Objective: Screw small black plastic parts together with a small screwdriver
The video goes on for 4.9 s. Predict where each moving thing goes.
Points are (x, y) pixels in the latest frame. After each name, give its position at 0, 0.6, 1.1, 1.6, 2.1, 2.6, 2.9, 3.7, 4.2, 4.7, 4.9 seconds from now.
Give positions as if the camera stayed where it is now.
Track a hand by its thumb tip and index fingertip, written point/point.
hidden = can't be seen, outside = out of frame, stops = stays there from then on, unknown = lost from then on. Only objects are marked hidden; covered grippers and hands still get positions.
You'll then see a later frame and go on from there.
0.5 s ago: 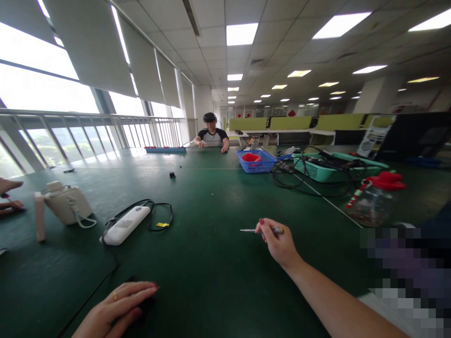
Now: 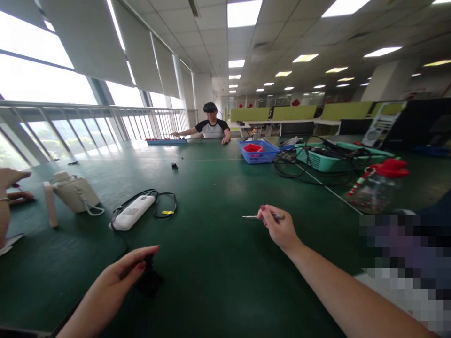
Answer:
small silver screwdriver: (264, 217) (263, 217) (264, 218) (263, 217) (263, 217) (263, 218) (264, 217) (267, 204) (257, 220) (252, 230) (250, 234)
black plastic housing: (150, 283) (152, 284) (152, 286) (151, 286) (152, 284) (154, 289) (154, 289) (240, 215) stops
left hand: (148, 262)/(156, 249) (142, 283)/(156, 271) (144, 292)/(161, 271) (140, 284)/(151, 262) (153, 285)/(159, 261) (152, 293)/(166, 269) (147, 297)/(162, 269) (242, 218)/(244, 211) (239, 220)/(239, 208) stops
right hand: (261, 207)/(259, 222) (260, 208)/(258, 223) (260, 208)/(258, 222) (260, 208)/(258, 223) (260, 208)/(258, 222) (260, 209)/(258, 223) (259, 209)/(258, 223) (263, 205)/(259, 204) (254, 217)/(251, 223) (246, 229)/(244, 231) (244, 232)/(243, 236)

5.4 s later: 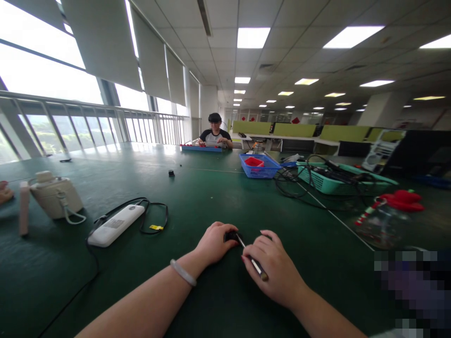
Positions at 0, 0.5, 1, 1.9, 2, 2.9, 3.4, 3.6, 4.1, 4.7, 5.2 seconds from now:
small silver screwdriver: (252, 258) (252, 259) (251, 266) (253, 259) (253, 260) (262, 241) (262, 241) (262, 241) (259, 251) (258, 246) (285, 232)
small black plastic insert: hidden hidden hidden hidden hidden (242, 234) (253, 234) stops
left hand: (234, 241)/(238, 229) (234, 242)/(237, 228) (232, 243)/(237, 229) (233, 242)/(236, 229) (233, 243)/(237, 229) (234, 245)/(237, 226) (233, 246)/(238, 232) (234, 247)/(239, 231) (235, 250)/(239, 231) (238, 248)/(242, 232) (222, 233)/(232, 225)
right hand: (246, 255)/(243, 260) (247, 258)/(244, 263) (246, 264)/(240, 265) (248, 256)/(244, 262) (248, 256)/(244, 260) (255, 238)/(253, 241) (257, 234)/(257, 246) (259, 234)/(258, 247) (251, 245)/(249, 255) (250, 240)/(248, 248) (287, 221)/(281, 232)

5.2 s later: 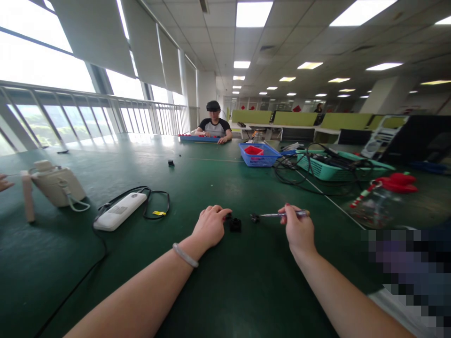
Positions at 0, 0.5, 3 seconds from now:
small silver screwdriver: (283, 214) (275, 216) (272, 219)
black plastic housing: (235, 225) (235, 225) (139, 283)
left hand: (223, 217)/(232, 210) (228, 218)/(231, 215) (129, 287)/(129, 267)
right hand: (285, 204)/(279, 215) (274, 207)/(269, 218) (271, 209)/(267, 224)

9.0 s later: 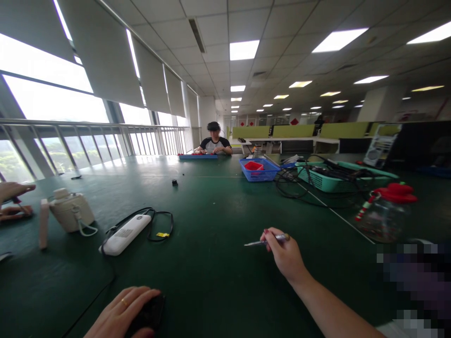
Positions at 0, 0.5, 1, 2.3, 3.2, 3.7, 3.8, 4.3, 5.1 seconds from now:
small silver screwdriver: (268, 241) (268, 241) (266, 240) (252, 259) (247, 263) (244, 265) (245, 264) (247, 258) (247, 254)
black plastic housing: hidden hidden (228, 327) (235, 239) (234, 239) stops
right hand: (265, 231)/(262, 245) (265, 231)/(262, 244) (263, 232)/(259, 243) (247, 258)/(244, 262) (241, 262)/(238, 264) (238, 262)/(235, 264) (238, 260)/(235, 262) (242, 257)/(238, 260) (242, 253)/(239, 256)

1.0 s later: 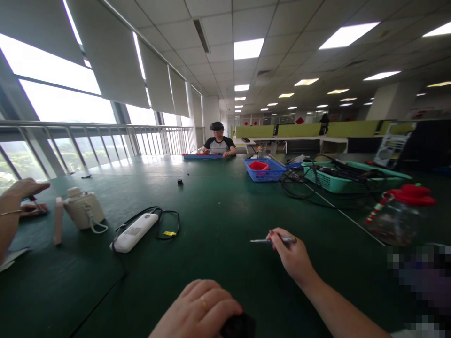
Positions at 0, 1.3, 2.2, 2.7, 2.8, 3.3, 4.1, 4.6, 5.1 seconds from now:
small silver screwdriver: (273, 241) (260, 260) (254, 264) (251, 266) (253, 265) (255, 259) (255, 255) (264, 239) (262, 241)
black plastic housing: (238, 327) (242, 240) (240, 239) (239, 240) (240, 239) (238, 237) (237, 237) (239, 240) (240, 242)
left hand: outside/(243, 316) (238, 244)/(244, 228) (237, 242)/(241, 228) (237, 242)/(241, 230) (238, 243)/(241, 230) (238, 243)/(242, 229) (237, 243)/(240, 228) (240, 248)/(243, 230) (239, 248)/(243, 235)
right hand: (271, 233)/(266, 244) (255, 258)/(251, 262) (248, 262)/(245, 264) (245, 263)/(242, 264) (246, 261)/(242, 262) (249, 257)/(246, 261) (250, 254)/(246, 257) (260, 240)/(256, 236) (259, 237)/(256, 244)

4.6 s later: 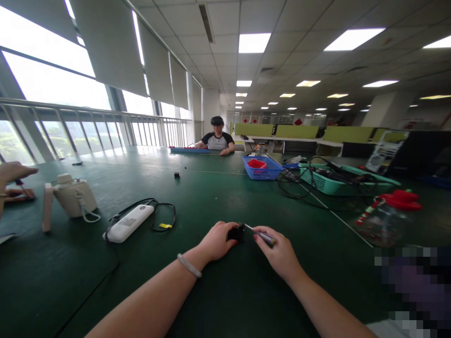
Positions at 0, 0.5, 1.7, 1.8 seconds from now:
right hand: (256, 235)/(253, 231) (257, 232)/(252, 239) stops

